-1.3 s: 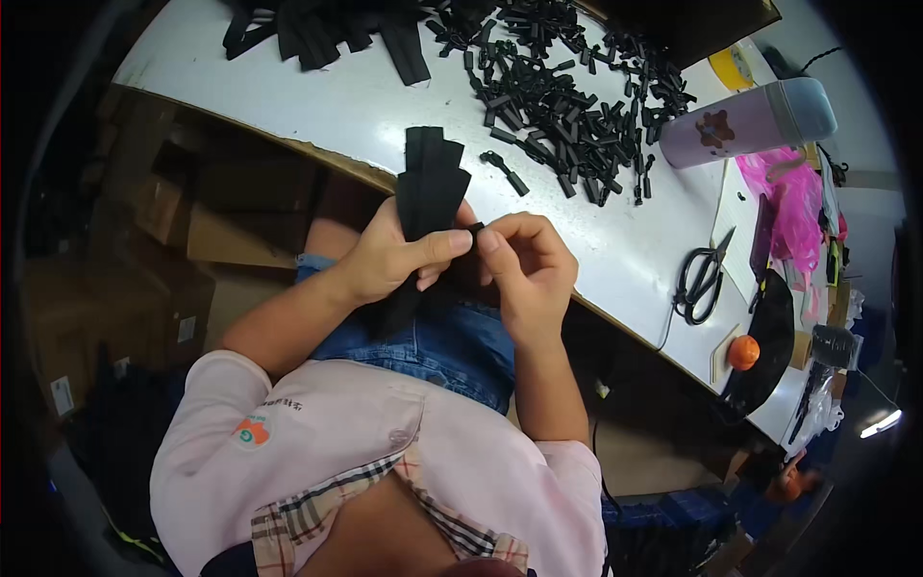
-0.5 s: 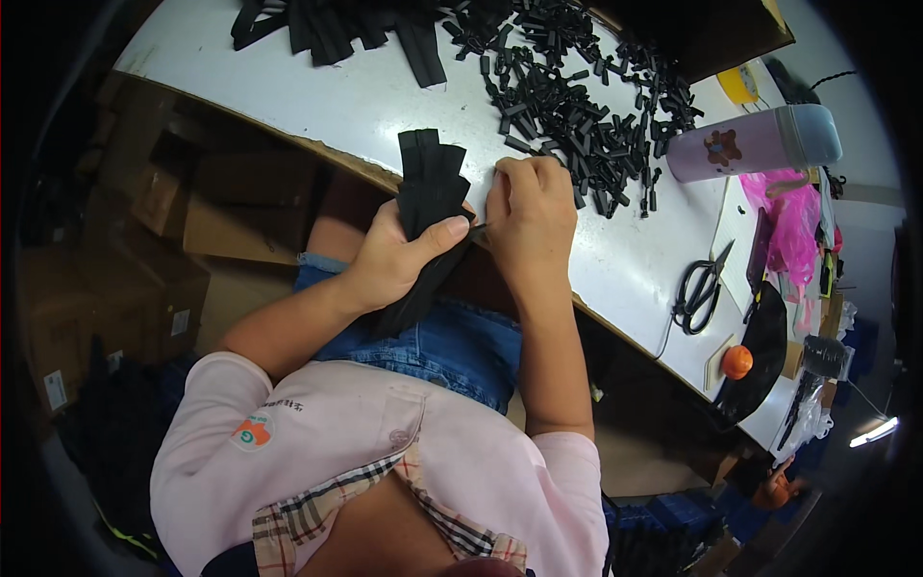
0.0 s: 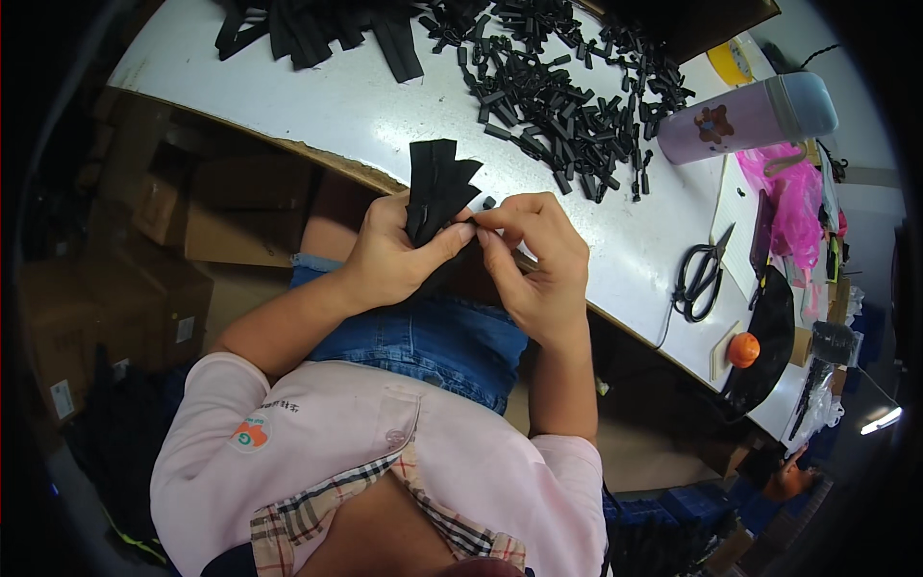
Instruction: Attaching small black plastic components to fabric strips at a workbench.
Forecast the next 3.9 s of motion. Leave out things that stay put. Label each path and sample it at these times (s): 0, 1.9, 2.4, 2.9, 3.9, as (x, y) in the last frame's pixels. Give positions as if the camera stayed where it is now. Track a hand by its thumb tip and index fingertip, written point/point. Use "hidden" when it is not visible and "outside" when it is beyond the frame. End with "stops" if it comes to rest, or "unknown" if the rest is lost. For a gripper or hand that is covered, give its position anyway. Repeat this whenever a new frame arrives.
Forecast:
bunch of black zipper strips: (436, 202) (422, 195) (437, 209) (418, 206) (444, 218)
black zipper slider with pull tab: (560, 175) (560, 175) (560, 175) (560, 175) (552, 206)
left hand: (466, 226)/(468, 215) (461, 221)/(466, 218) (464, 255)/(473, 238) (459, 231)/(465, 224) (481, 239)/(484, 224)
right hand: (490, 230)/(487, 218) (449, 276)/(459, 274) (464, 258)/(479, 240) (484, 230)/(495, 220) (557, 223)/(564, 200)

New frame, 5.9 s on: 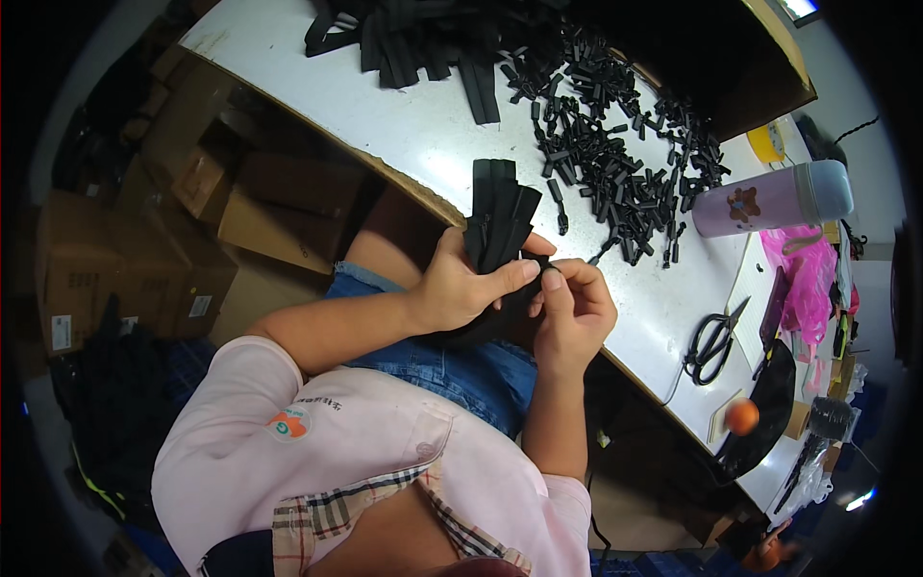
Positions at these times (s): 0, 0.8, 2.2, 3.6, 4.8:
bunch of black zipper strips: (498, 234) (499, 237) (496, 246) (500, 278) (461, 295)
black zipper slider with pull tab: (545, 264) (549, 277) (550, 285) hidden hidden
left hand: (534, 270)/(541, 255) (533, 276)/(547, 265) (529, 290)/(539, 271) (517, 312)/(518, 303) (518, 300)/(522, 282)
right hand: (545, 274)/(549, 271) (547, 285)/(546, 285) (544, 291)/(536, 289) (527, 312)/(539, 302) (528, 294)/(522, 291)

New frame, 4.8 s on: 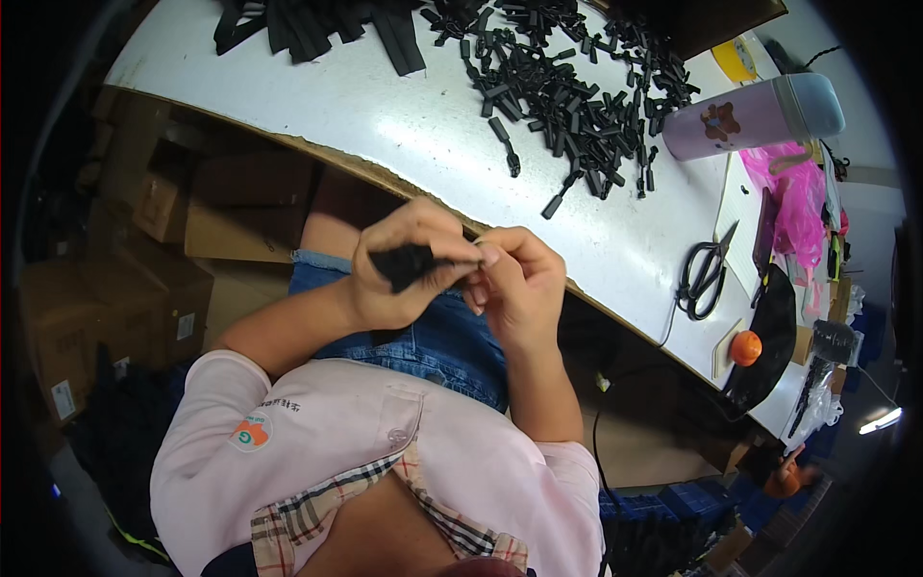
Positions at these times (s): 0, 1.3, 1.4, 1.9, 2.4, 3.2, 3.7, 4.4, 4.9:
bunch of black zipper strips: (405, 267) (434, 206) (426, 202) (437, 206) (439, 212) (440, 194) (436, 202) (457, 208) (458, 209)
black zipper slider with pull tab: (505, 146) (495, 228) (493, 215) (498, 238) (490, 247) hidden hidden hidden hidden
black zipper slider with pull tab: (561, 196) (561, 196) (561, 196) (561, 196) (561, 196) (561, 196) (561, 196) (555, 166) (508, 222)
left hand: (469, 260)/(469, 240) (478, 233)/(482, 206) (474, 234)/(481, 210) (480, 244)/(492, 226) (478, 253)/(489, 230) (471, 230)/(473, 228) (474, 253)/(477, 231) (483, 232)/(491, 230) (491, 241)/(492, 230)
right hand: (482, 251)/(474, 249) (491, 243)/(503, 232) (491, 241)/(499, 233) (494, 247)/(496, 251) (487, 260)/(487, 260) (458, 278)/(467, 254) (491, 255)/(490, 253) (579, 196)/(579, 179) (517, 236)/(526, 229)

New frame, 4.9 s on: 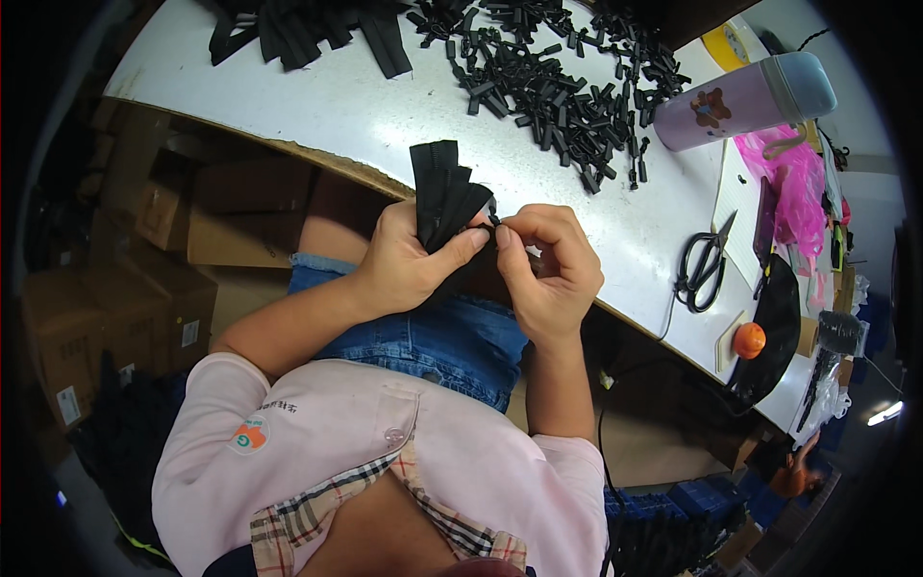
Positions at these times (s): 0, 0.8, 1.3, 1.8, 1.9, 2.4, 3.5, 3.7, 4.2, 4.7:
bunch of black zipper strips: (446, 205) (427, 198) (434, 205) (432, 206) (431, 207) (419, 213) (428, 229) (419, 228) (451, 221) (415, 243)
black zipper slider with pull tab: (493, 215) (487, 229) (493, 223) (492, 222) (491, 222) (490, 221) (491, 244) hidden hidden hidden
left hand: (479, 236)/(481, 225) (471, 235)/(478, 214) (475, 243)/(492, 226) (469, 234)/(487, 219) (471, 239)/(489, 222) (472, 259)/(476, 234) (469, 269)/(472, 257) (472, 261)/(472, 253) (475, 260)/(479, 242) (468, 257)/(473, 244)
right hand: (505, 230)/(513, 222) (491, 245)/(494, 243) (495, 252)/(497, 252) (484, 244)/(490, 242) (487, 247)/(487, 247) (486, 255)/(494, 246) (480, 276)/(493, 260) (477, 275)/(487, 259) (478, 243)/(493, 218) (481, 245)/(473, 243)

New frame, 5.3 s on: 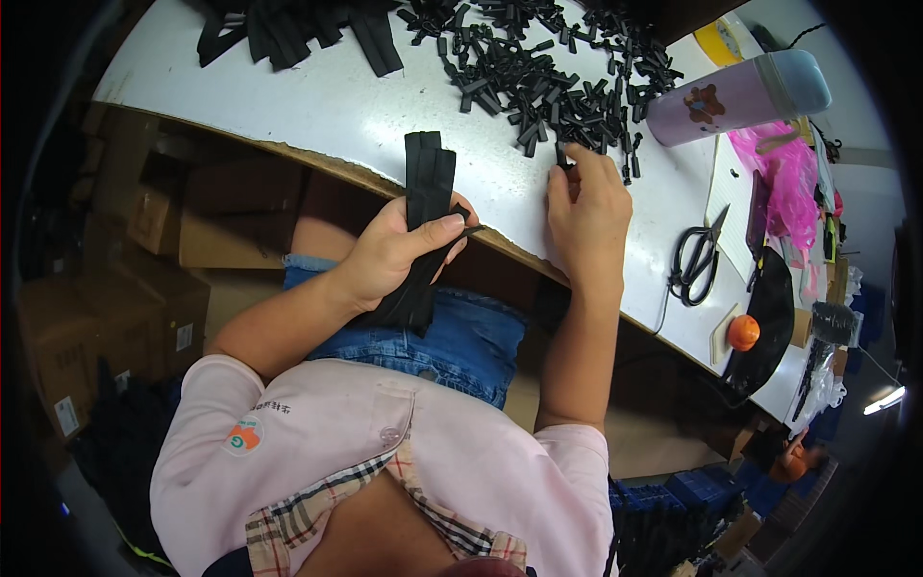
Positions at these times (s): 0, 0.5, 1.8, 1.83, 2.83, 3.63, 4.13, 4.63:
bunch of black zipper strips: (428, 213) (426, 211) (416, 206) (418, 208) (421, 205) (419, 190) (425, 201) (405, 206)
black zipper slider with pull tab: (562, 156) (568, 182) (480, 217) (481, 220) (483, 236) hidden hidden hidden
left hand: (461, 218)/(472, 221) (466, 229)/(475, 219) (471, 237)/(476, 210) (470, 232)/(477, 201) (471, 241)/(483, 222) (458, 210)/(458, 218) (456, 256)/(469, 229) (454, 237)/(462, 225)
right hand: (565, 169)/(570, 159) (566, 194)/(573, 180) (487, 241)/(498, 230) (488, 238)/(503, 226) (481, 250)/(481, 244) (447, 273)/(457, 258) (475, 247)/(479, 243) (475, 228)/(472, 229)

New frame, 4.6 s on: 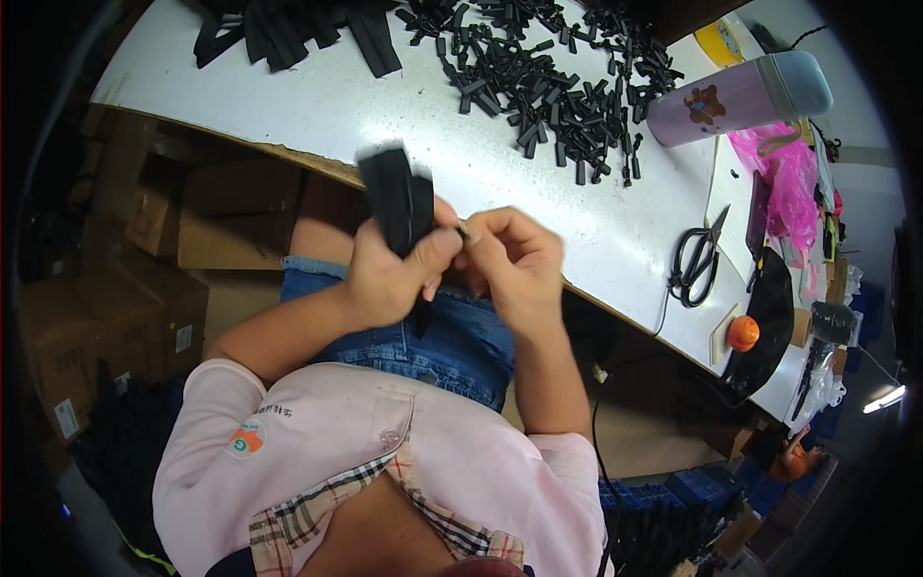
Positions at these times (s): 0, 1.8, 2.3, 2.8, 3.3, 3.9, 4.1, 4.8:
bunch of black zipper strips: (401, 209) (443, 211) (422, 212) (423, 205) (426, 210) (410, 209) (422, 220) (444, 204)
black zipper slider with pull tab: hidden (489, 215) (493, 229) (484, 238) (484, 239) (478, 248) hidden hidden
left hand: (451, 240)/(459, 227) (482, 247)/(485, 239) (478, 240)/(484, 210) (471, 244)/(487, 232) (467, 241)/(486, 226) (464, 250)/(473, 240) (468, 254)/(468, 246) (468, 261)/(477, 214)
right hand: (472, 230)/(469, 231) (512, 249)/(514, 235) (489, 248)/(501, 235) (486, 252)/(485, 248) (481, 253)/(484, 248) (481, 257)/(488, 250) (482, 262)/(491, 249) (444, 265)/(456, 247)

